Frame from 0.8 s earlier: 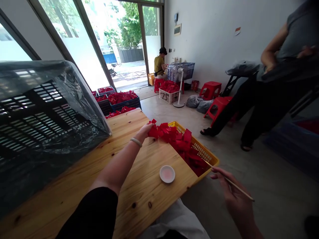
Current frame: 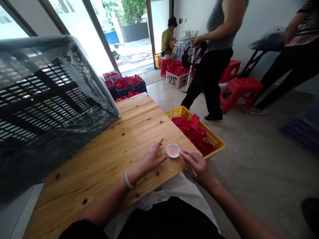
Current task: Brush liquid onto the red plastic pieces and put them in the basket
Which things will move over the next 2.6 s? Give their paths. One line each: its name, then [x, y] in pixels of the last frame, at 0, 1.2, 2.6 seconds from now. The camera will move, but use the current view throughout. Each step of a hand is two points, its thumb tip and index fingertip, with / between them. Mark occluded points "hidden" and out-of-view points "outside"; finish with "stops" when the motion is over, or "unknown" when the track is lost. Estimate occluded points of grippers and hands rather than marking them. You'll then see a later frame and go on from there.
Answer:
thin wooden brush: [187, 161] [174, 150] [172, 150]
left hand: [167, 158]/[164, 140] [171, 163]/[172, 151] [176, 154]/[171, 144]
right hand: [187, 160]/[179, 153] [179, 154]/[175, 153] [185, 156]/[182, 153]

